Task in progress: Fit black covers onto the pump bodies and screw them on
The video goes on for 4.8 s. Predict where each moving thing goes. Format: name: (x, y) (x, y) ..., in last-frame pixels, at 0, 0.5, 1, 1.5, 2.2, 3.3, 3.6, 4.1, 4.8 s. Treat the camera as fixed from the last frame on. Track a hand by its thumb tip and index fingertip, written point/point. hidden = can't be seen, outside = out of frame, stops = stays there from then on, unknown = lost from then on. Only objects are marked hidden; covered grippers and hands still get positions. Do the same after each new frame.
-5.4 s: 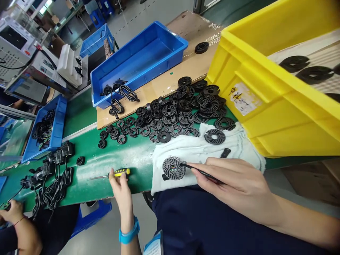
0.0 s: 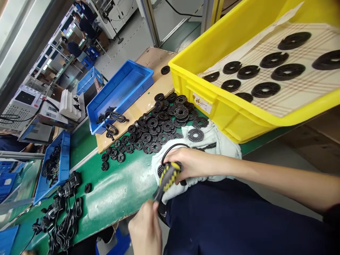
yellow and black screwdriver: (164, 186) (141, 196) (122, 205) (122, 179) (115, 188) stops
black pump with cord: (169, 171) (170, 171) (169, 172) (168, 175) (169, 180) (169, 178) (169, 177) (166, 172) (160, 162)
right hand: (175, 183)/(163, 168) (174, 183)/(162, 166) (174, 184)/(166, 171) (172, 173)/(157, 175) (177, 195)/(161, 166) (179, 186)/(161, 168) (179, 186)/(161, 166) (171, 179)/(156, 160) (155, 166)/(153, 161)

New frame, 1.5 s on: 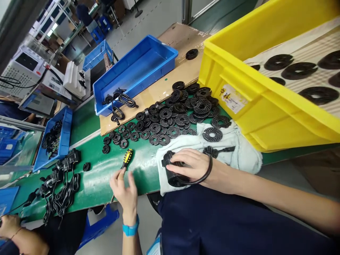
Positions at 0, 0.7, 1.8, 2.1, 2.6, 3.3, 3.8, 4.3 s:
yellow and black screwdriver: (124, 164) (117, 172) stops
black pump with cord: (174, 169) (175, 174) (177, 172) (177, 171) (173, 165) (167, 154) (163, 149) (155, 144)
left hand: (130, 173)/(126, 168) (188, 189)/(164, 159) (182, 183)/(167, 157) (182, 182)/(168, 155) (180, 179)/(162, 149) (171, 160)/(163, 140) (177, 160)/(157, 139) (161, 147)/(153, 137)
right hand: (180, 168)/(164, 167) (181, 190)/(170, 159) (185, 182)/(170, 160) (185, 181)/(170, 159) (177, 173)/(164, 152) (165, 158)/(160, 152) (159, 152)/(158, 151) (167, 137)/(163, 133)

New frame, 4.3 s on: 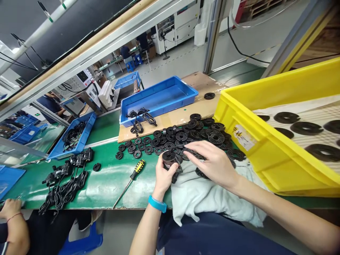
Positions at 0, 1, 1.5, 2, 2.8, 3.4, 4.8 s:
black pump with cord: (170, 159) (147, 100) (150, 111) stops
black pump with cord: (88, 154) (88, 154) (88, 154) (88, 156) (86, 140) (197, 187) (192, 184)
left hand: (177, 162)/(170, 152) (149, 103)/(145, 94) (147, 112)/(144, 110) (92, 158)/(86, 158) (84, 148)/(72, 146) (213, 216)/(207, 174) (205, 194)/(188, 177)
right hand: (186, 153)/(183, 150) (155, 100)/(157, 103) unknown

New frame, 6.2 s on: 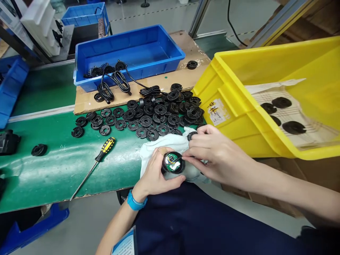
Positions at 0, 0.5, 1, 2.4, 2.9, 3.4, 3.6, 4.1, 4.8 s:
black pump with cord: (173, 163) (169, 163) (166, 163) hidden (165, 163) (166, 163) (166, 163) (160, 164) (167, 157)
black round slotted cover: hidden hidden hidden (75, 127) (129, 157) (137, 163) (152, 169) (157, 183) (173, 185)
left hand: (184, 177)/(177, 156) (181, 177)/(174, 153) (104, 111)/(105, 111) (82, 131)/(68, 118) (136, 163)/(126, 144) (144, 168)/(135, 150) (158, 176)/(152, 155) (167, 191)/(160, 163) (177, 186)/(176, 171)

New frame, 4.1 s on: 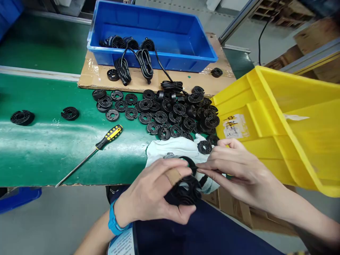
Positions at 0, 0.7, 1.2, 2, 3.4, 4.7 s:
black pump with cord: (185, 169) (190, 162) (190, 165) (191, 166) (194, 166) (198, 168)
black round slotted cover: (185, 193) (194, 194) (194, 194) (196, 194) (176, 173) (194, 170)
left hand: (195, 203)/(195, 170) (198, 196)/(198, 180) (201, 208)/(205, 177) (204, 211)/(211, 178) (178, 179)/(180, 156) (190, 180)/(196, 157)
right hand: (202, 167)/(203, 174) (205, 164)/(211, 172) (209, 164)/(202, 168) (215, 166)/(209, 167) (226, 169)/(211, 173) (225, 168)/(212, 172)

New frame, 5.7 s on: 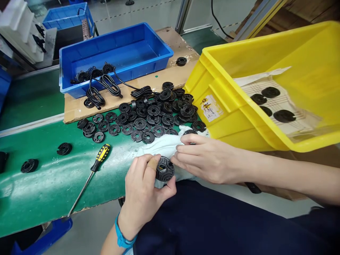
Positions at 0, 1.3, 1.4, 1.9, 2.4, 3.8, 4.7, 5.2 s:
black round slotted cover: (164, 169) (132, 165) (132, 165) (134, 165) (134, 165) (124, 164) (135, 169) (138, 169)
left hand: (168, 172)/(163, 155) (141, 169)/(124, 152) (140, 169)/(122, 151) (139, 169)/(129, 156) (139, 170)/(131, 158) (130, 167)/(123, 160) (139, 172)/(131, 163) (142, 173)/(133, 163)
right hand: (179, 163)/(181, 166) (179, 162)/(182, 166) (178, 162)/(183, 166) (178, 162)/(181, 166) (178, 163)/(180, 166) (171, 178)/(171, 161) (178, 164)/(180, 167) (179, 164)/(179, 166)

